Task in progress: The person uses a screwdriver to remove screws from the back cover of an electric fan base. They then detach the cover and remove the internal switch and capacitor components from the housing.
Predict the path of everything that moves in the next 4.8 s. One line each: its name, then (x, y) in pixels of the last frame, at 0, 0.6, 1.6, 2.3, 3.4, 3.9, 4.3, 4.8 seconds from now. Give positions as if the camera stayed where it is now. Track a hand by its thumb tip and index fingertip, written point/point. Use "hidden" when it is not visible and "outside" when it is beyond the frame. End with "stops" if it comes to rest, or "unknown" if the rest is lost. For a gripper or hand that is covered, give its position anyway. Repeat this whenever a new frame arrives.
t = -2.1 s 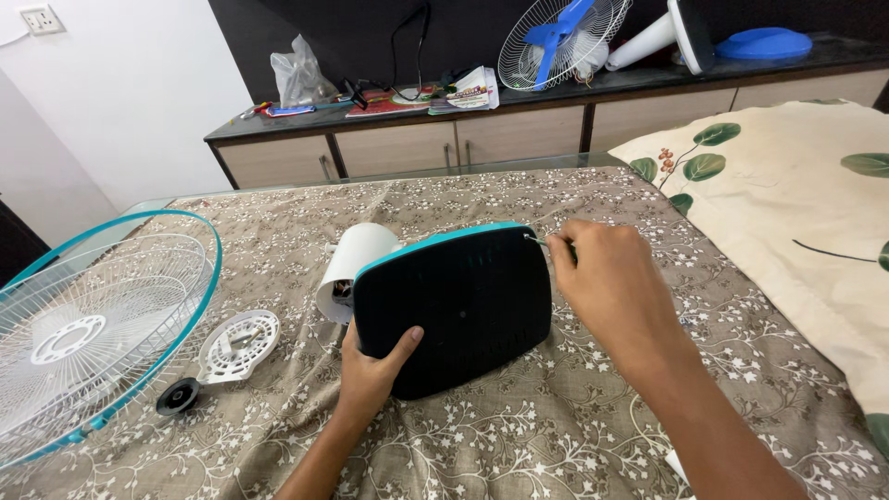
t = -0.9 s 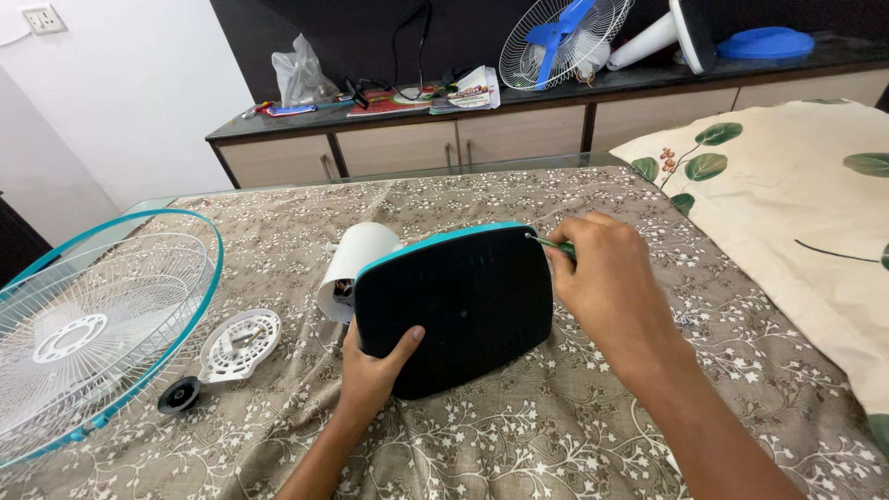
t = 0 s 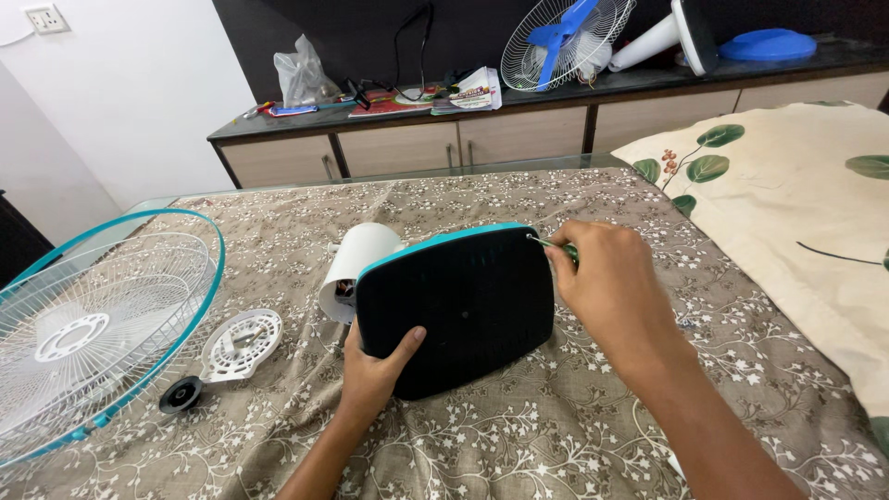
right hand: (550, 248)/(556, 244) (528, 260)/(552, 229) (538, 256)/(562, 234) (556, 255)/(552, 242) (564, 268)/(546, 247) (541, 244)/(553, 252) (543, 247)/(546, 241) (526, 258)/(540, 224)

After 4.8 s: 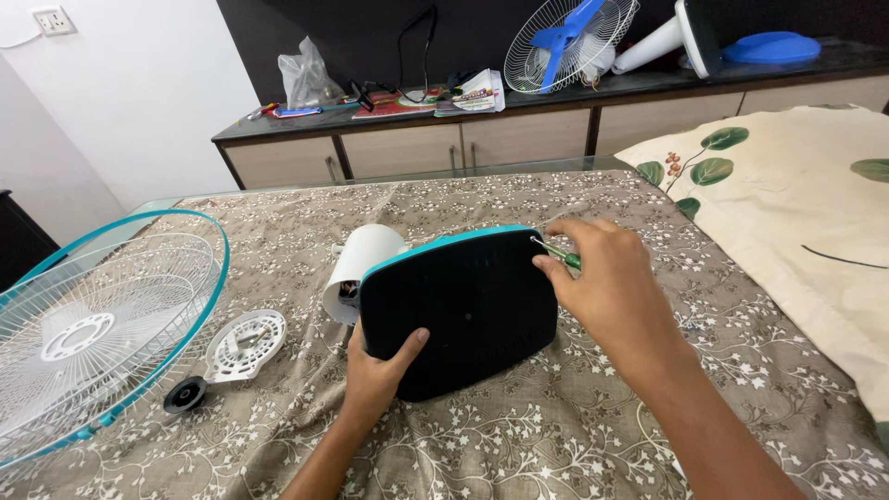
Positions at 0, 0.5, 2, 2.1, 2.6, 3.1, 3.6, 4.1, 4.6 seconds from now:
green-handled screwdriver: (564, 256) (567, 256) (553, 265) (552, 264) (552, 266) (560, 254) (743, 272) (739, 294) (741, 295)
right hand: (532, 261)/(546, 227) (553, 254)/(551, 243) (550, 261)/(554, 245) (548, 262)/(553, 246) (559, 256)/(563, 247) (565, 250)/(569, 240) (713, 305)/(732, 308) (710, 320)/(728, 323) (712, 318)/(726, 324)

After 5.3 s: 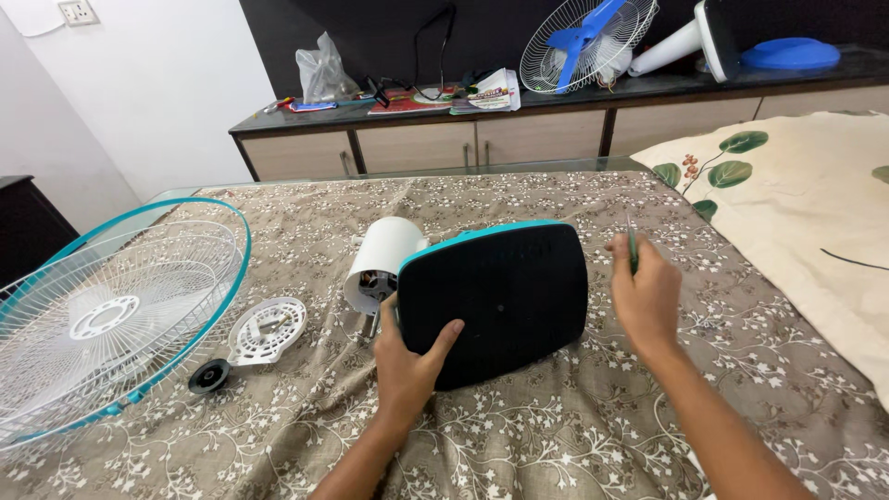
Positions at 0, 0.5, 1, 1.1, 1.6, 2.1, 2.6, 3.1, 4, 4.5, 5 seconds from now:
green-handled screwdriver: (633, 250) (603, 264) (600, 270) (603, 270) (605, 269) (600, 268) (596, 274) (596, 278) (697, 237) (862, 233) (770, 236)
black vented base cover: (495, 306) (494, 305) (495, 305) (496, 306) (495, 306) (494, 304) (487, 303) (497, 307) (590, 283) (716, 191) (678, 228)
teal fan base with white motor: (454, 242) (452, 241) (453, 241) (453, 240) (451, 242) (449, 239) (446, 238) (450, 243) (453, 306) (478, 300) (479, 297)
left hand: (459, 322)/(415, 293) (424, 308)/(392, 275) (399, 304)/(398, 304) (400, 305)/(400, 306) (397, 307)/(399, 305) (401, 307)/(394, 309) (396, 298)/(397, 314) (408, 307)/(398, 314) (375, 307)/(367, 303) (399, 309)/(378, 298) (411, 309)/(401, 300)
right hand: (615, 240)/(608, 257) (582, 250)/(588, 266) (580, 255)/(586, 259) (582, 254)/(586, 265) (584, 255)/(582, 282) (564, 265)/(582, 257) (560, 269)/(579, 264) (563, 265)/(587, 270) (688, 232)/(673, 256) (838, 210)/(836, 219) (728, 240)/(752, 255)

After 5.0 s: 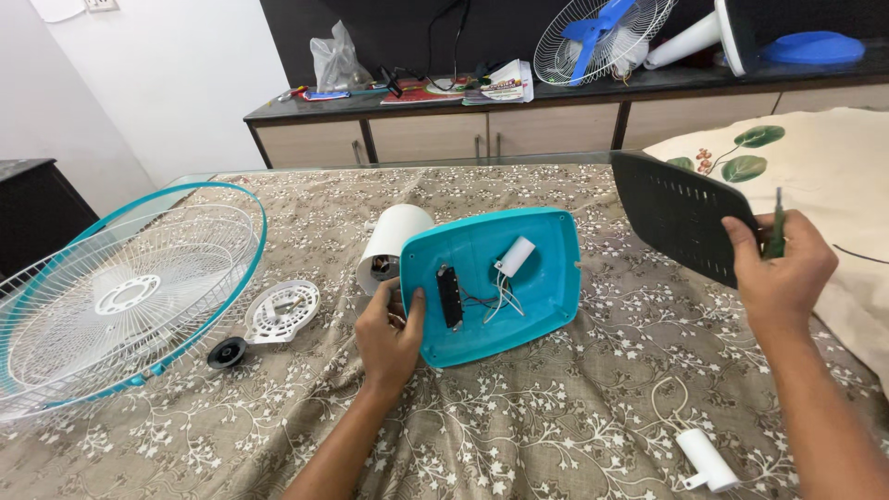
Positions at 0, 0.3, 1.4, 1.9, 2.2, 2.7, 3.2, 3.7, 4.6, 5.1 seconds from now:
green-handled screwdriver: (776, 229) (703, 256) (639, 264) (615, 237) (608, 253) (669, 286) (716, 282) (541, 292) (497, 327) (521, 313)
black vented base cover: (685, 219) (661, 230) (647, 261) stops
left hand: (420, 292)/(410, 283) (422, 294)/(410, 283) (432, 297)/(395, 280) (449, 305)/(421, 287) (435, 300)/(417, 284) (431, 300)/(414, 284) (430, 300)/(414, 285) (466, 313)/(450, 283) (451, 301)/(432, 263) (450, 302)/(431, 263)
right hand: (734, 232)/(757, 247) (678, 256)/(695, 253) (619, 263)/(636, 275) (599, 232)/(606, 261) (597, 245)/(589, 266) (656, 279)/(650, 291) (698, 276)/(701, 293) (531, 295)/(541, 284) (487, 333)/(492, 313) (516, 314)/(521, 297)

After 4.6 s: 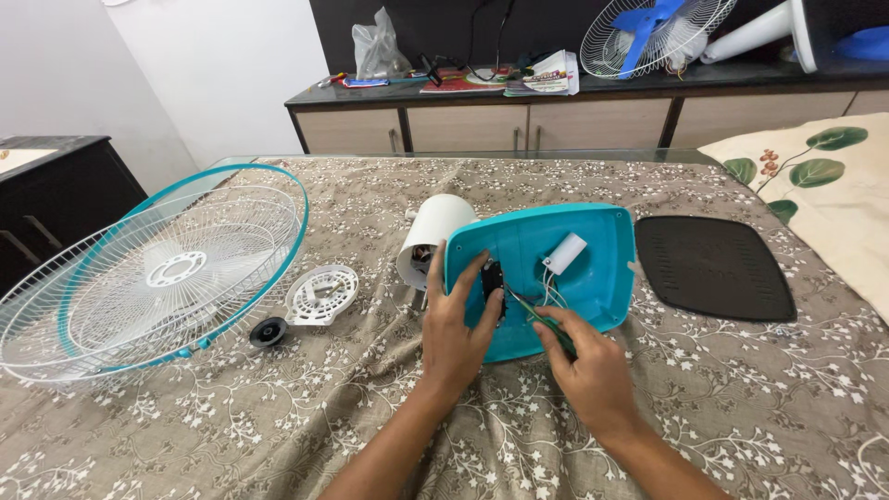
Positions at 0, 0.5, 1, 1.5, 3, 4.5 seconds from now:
green-handled screwdriver: (547, 324) (573, 311) (553, 304) (515, 295) (523, 284) (522, 285)
right hand: (536, 329)/(542, 309) (568, 312)/(573, 295) (555, 311)/(553, 300) (510, 295)/(516, 288) (518, 286)/(517, 277) (510, 281)/(520, 266)

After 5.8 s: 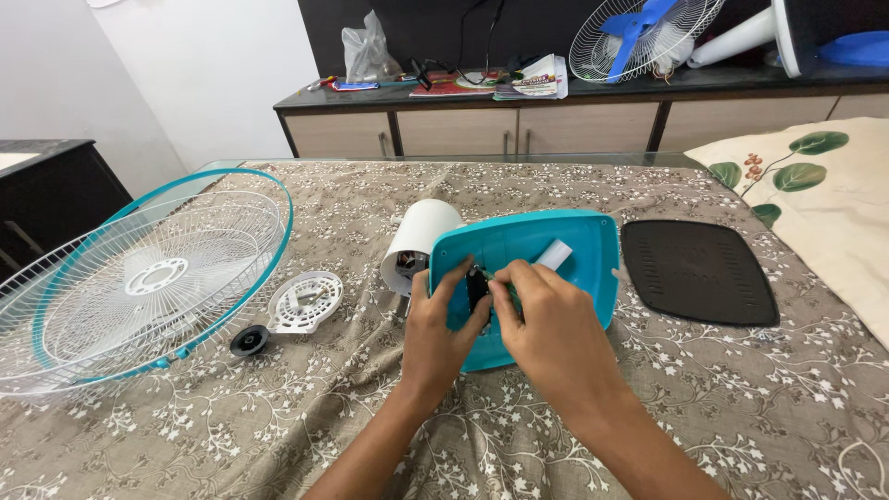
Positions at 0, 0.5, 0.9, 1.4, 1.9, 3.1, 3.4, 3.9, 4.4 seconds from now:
right hand: (493, 289)/(503, 284) (482, 289)/(504, 264) (494, 291)/(510, 286) (507, 289)/(506, 273) (506, 288)/(506, 281) (497, 294)/(496, 272) (496, 303)/(483, 282) (497, 290)/(508, 287) (493, 304)/(496, 278)

